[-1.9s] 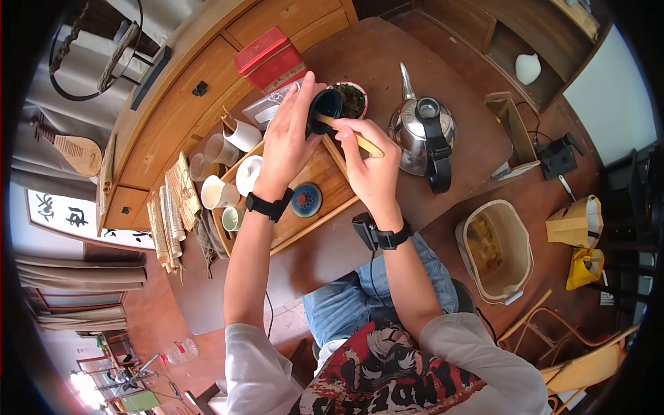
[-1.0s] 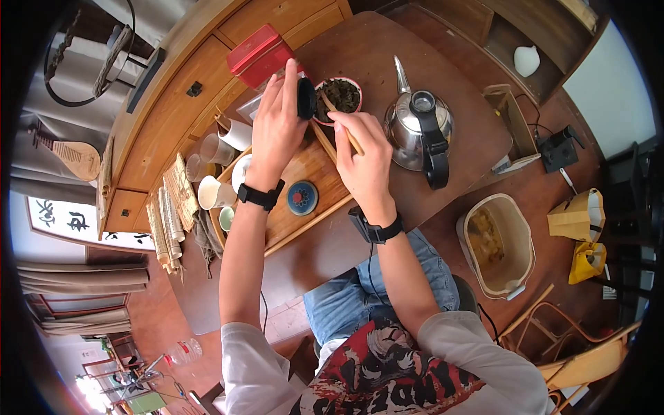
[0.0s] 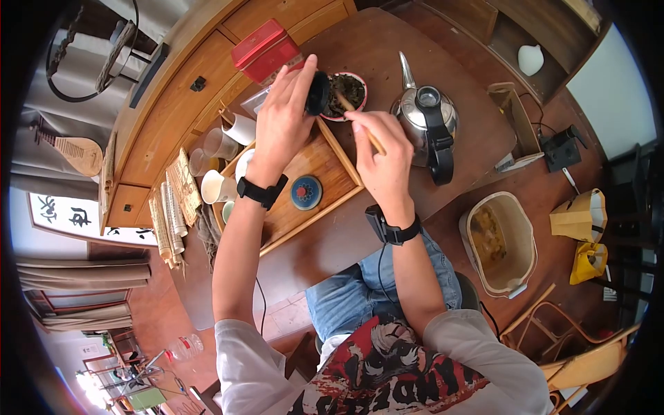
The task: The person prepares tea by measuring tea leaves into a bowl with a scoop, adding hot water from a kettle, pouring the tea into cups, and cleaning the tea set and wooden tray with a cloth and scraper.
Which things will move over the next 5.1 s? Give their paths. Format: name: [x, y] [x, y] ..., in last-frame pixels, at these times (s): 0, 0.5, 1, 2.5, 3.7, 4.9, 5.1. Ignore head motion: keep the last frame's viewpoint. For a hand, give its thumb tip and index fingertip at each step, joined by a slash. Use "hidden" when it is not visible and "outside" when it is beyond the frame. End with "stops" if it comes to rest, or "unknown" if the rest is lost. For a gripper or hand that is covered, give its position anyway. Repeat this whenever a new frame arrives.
dark blue tea infuser cup: [317, 93] [324, 96] [317, 100] [307, 104] [320, 105] [272, 191] [264, 189]
wooden tea scoop: [361, 123] [347, 135] [358, 126] [357, 124] [359, 131] [356, 139] [355, 143]
left hand: [311, 110]/[320, 55] [313, 113]/[321, 59] [312, 114]/[315, 61] [308, 119]/[290, 65] [317, 121]/[308, 70] [306, 190]/[229, 169] [298, 189]/[230, 171]
right hand: [354, 126]/[350, 115] [344, 131]/[337, 122] [354, 127]/[349, 116] [355, 127]/[350, 115] [354, 130]/[348, 119] [358, 139]/[351, 127] [358, 144]/[351, 129]

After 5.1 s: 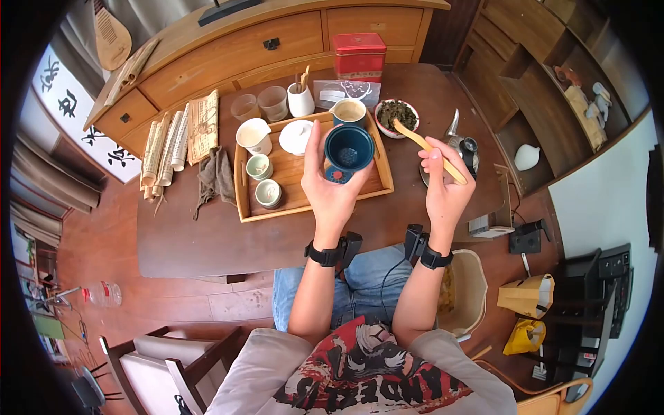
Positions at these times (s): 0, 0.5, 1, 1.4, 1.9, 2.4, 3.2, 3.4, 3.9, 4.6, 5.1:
dark blue tea infuser cup: [349, 148] [349, 149] [369, 155] [368, 157] [354, 99] [352, 108] [339, 111] stops
wooden tea scoop: [428, 149] [422, 157] [420, 159] [433, 158] [433, 158] [430, 156] [280, 179] [244, 180] [231, 191] [220, 207] [231, 206]
left hand: [370, 163]/[318, 121] [364, 165]/[316, 119] [377, 168]/[345, 123] [377, 171]/[344, 123] [365, 113]/[342, 72] [360, 124]/[337, 83] [227, 196]/[224, 199] [217, 199]/[218, 199] [214, 204]/[212, 200] [215, 201]/[210, 198] [210, 205]/[206, 200]
right hand: [433, 150]/[429, 140] [428, 153]/[419, 146] [422, 154]/[417, 148] [436, 154]/[430, 147] [435, 154]/[429, 150] [433, 153]/[425, 149] [279, 173]/[275, 172] [243, 175]/[239, 176] [228, 186]/[224, 188] [221, 216]/[216, 209] [232, 213]/[222, 206]

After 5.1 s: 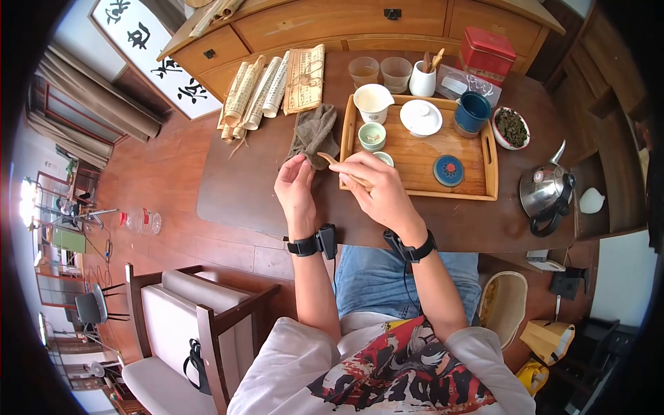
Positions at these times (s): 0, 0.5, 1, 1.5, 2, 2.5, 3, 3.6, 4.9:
wooden tea scoop: [344, 170] [370, 158] [453, 55] [433, 58] stops
blue lid with red knob: [448, 170] [448, 170] [448, 170] [448, 170] [445, 171] [478, 104] [472, 102] [472, 102] [480, 130]
blue ceramic teapot cup: [469, 120] [469, 120] [469, 120] [469, 120] [469, 120] [469, 120] [469, 120] [469, 120] [472, 140]
left hand: [306, 161]/[302, 155] [304, 171]/[304, 162] [364, 174]/[363, 164] [375, 179]/[374, 169] [443, 186]/[438, 165] [469, 175]/[466, 147] [463, 190]/[463, 169] [464, 189]/[460, 167] [468, 164]/[459, 133]
right hand: [343, 178]/[334, 168] [374, 162]/[370, 152] [451, 49]/[452, 52] [452, 67]/[457, 68] [451, 172]/[451, 166] [485, 106]/[485, 102] [479, 102]/[478, 96] [474, 106]/[476, 94] [478, 154]/[478, 120]

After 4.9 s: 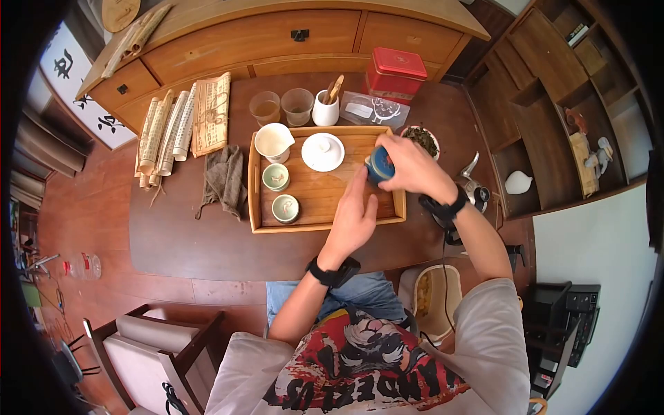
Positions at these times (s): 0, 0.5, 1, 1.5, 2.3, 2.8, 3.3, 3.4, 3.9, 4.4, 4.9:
blue lid with red knob: [383, 162] [390, 194] stops
blue ceramic teapot cup: [376, 171] [381, 202] stops
white lidded gaiwan: [323, 151] [323, 151] [323, 151] [319, 157] [342, 205] [349, 202] stops
white spouted pitcher: [274, 142] [274, 142] [274, 142] [274, 142] [274, 142] [274, 142] [274, 142] [274, 142] [274, 142] [273, 143] [288, 146]
small pale green teacup: [285, 209] [285, 209] [285, 209] [285, 209] [285, 209] [285, 209] [269, 211] stops
left hand: [372, 196]/[362, 166] [376, 220]/[370, 195] [341, 198]/[315, 176] [326, 193]/[307, 177] [325, 227]/[310, 202] [277, 223]/[263, 203] [271, 218]/[253, 197] [268, 208]/[252, 187] [264, 191]/[254, 171] [276, 167]/[250, 133] [295, 160]/[271, 118]
right hand: [382, 182]/[382, 149] [387, 216]/[386, 178] [347, 175]/[337, 131] [335, 177]/[320, 145] [346, 217]/[331, 185] [298, 226]/[301, 193] [297, 224]/[298, 192] [297, 216]/[300, 183] [291, 204]/[293, 174] [298, 184]/[304, 152] [301, 178]/[308, 144]

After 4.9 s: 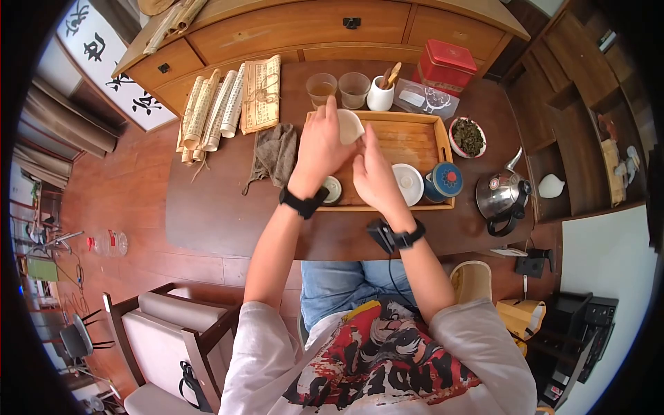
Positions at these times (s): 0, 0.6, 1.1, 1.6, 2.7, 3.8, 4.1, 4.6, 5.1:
white spouted pitcher: [345, 127] [362, 187] stops
brown wooden scraper: [386, 78] [386, 78] [386, 78] hidden [344, 150] [321, 134] [343, 135] [361, 128] [400, 107]
left hand: [353, 139]/[331, 97] [362, 206]/[361, 149] [370, 205]/[364, 150] [370, 205]/[357, 165] [342, 163]/[336, 147] [299, 183]/[294, 171] [306, 181]/[300, 167] stops
right hand: [358, 158]/[366, 126] [380, 183]/[380, 168] [409, 136]/[418, 138] [385, 83]/[387, 85] [330, 172]/[336, 131] [323, 135]/[318, 129] [347, 137]/[340, 132] [364, 125]/[366, 131] [393, 116]/[385, 105]

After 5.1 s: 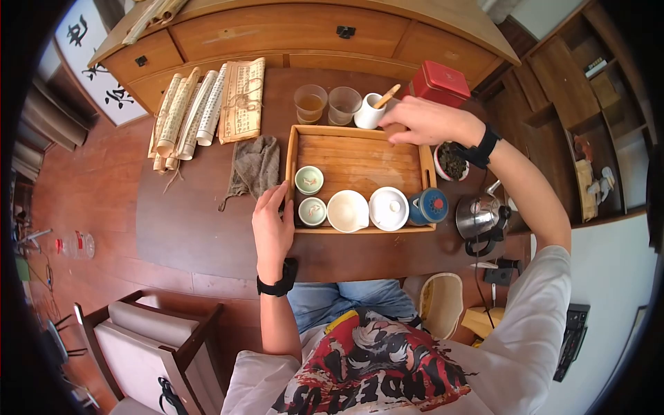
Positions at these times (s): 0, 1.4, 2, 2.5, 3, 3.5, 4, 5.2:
brown wooden scraper: [394, 131] [402, 163] [306, 145] [408, 162] [408, 149] [369, 155] [307, 158] [406, 152]
right hand: [388, 140]/[378, 127] [412, 165]/[402, 161] [320, 147]/[315, 145] [418, 166]/[410, 162] [415, 154]/[421, 155] [383, 159]/[374, 155] [316, 159]/[305, 161] [415, 155]/[418, 154]

